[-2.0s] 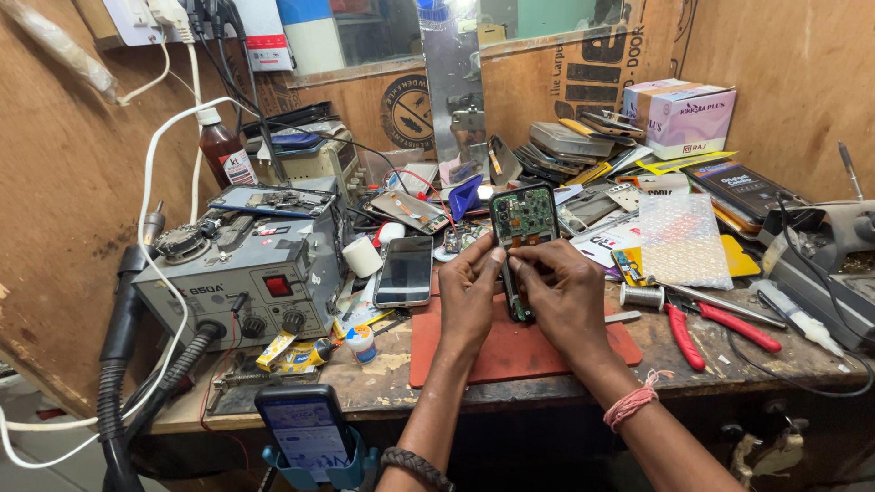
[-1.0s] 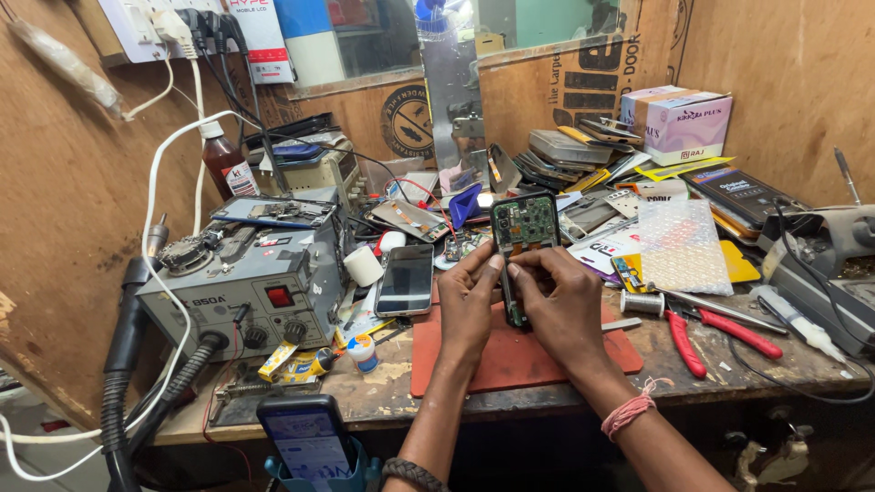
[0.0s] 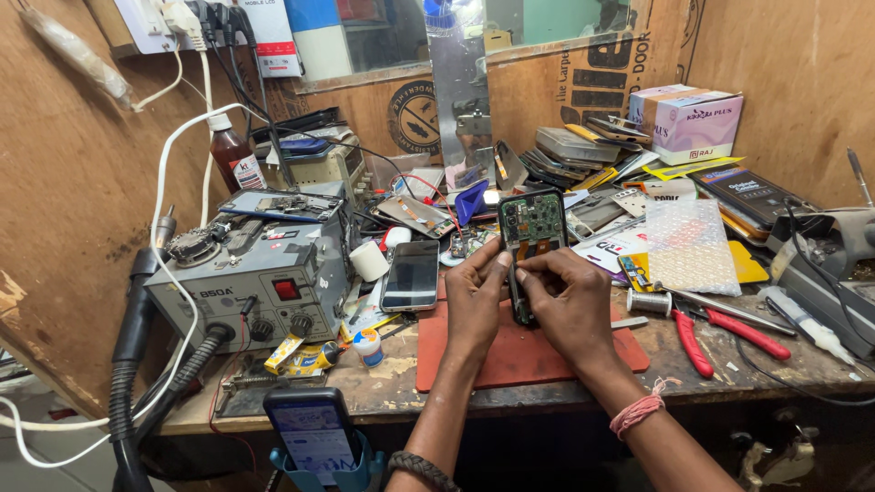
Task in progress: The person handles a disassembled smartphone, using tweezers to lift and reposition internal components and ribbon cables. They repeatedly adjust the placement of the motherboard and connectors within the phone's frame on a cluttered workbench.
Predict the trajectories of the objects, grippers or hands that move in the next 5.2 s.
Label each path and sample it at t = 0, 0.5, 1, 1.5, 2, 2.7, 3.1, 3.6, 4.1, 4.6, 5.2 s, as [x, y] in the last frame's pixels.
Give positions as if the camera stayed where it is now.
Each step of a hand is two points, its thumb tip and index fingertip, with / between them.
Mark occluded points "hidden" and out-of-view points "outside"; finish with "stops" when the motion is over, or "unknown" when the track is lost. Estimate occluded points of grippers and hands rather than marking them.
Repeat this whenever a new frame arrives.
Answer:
disassembled smartphone with orange ribbon cables: [536, 253] [536, 257] [534, 256] [533, 257] [532, 256] [529, 264] [531, 272] [538, 275] [538, 278] [534, 275] [525, 268]
left hand: [507, 256]/[508, 235] [506, 254]/[504, 234] [504, 254]/[506, 233] [503, 256]/[506, 236] [501, 253]/[504, 235] [498, 252]/[500, 231] [494, 255]/[497, 238] [459, 254]/[455, 243] [394, 263]/[372, 243] [450, 249]/[451, 238] [508, 269]/[498, 245]
right hand: [523, 272]/[523, 264] [523, 291]/[526, 284] [525, 305]/[526, 297] [524, 308]/[523, 301] [526, 311]/[523, 306] [574, 263]/[566, 268] [547, 280]/[537, 276] [555, 280]/[549, 272] [556, 282]/[552, 276] [553, 281]/[546, 275] [576, 268]/[565, 260]

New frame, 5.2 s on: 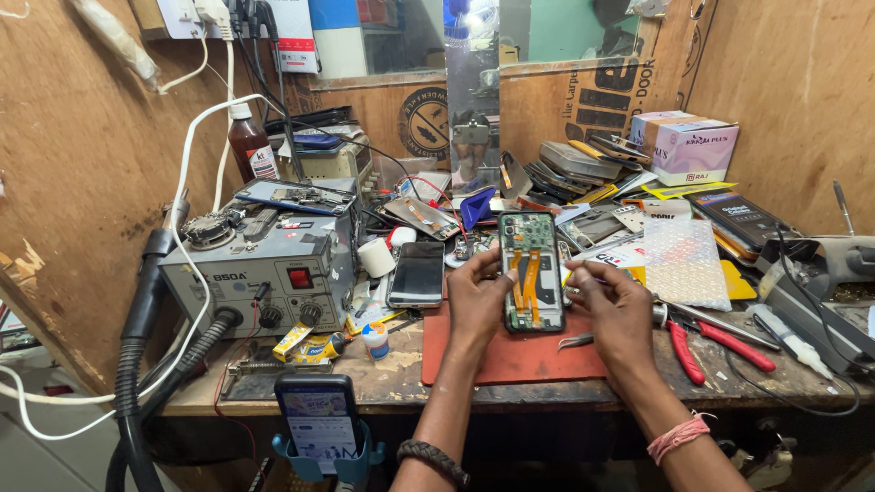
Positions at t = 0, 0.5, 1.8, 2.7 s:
disassembled smartphone with orange ribbon cables: [530, 272] [478, 251] [516, 269] [559, 253]
left hand: [514, 272]/[505, 248] [466, 257]/[448, 248] [495, 253]/[475, 238] [552, 294]/[548, 268]
right hand: [581, 274]/[570, 266] [554, 297]/[550, 282] [565, 285]/[551, 276] [593, 278]/[582, 272]

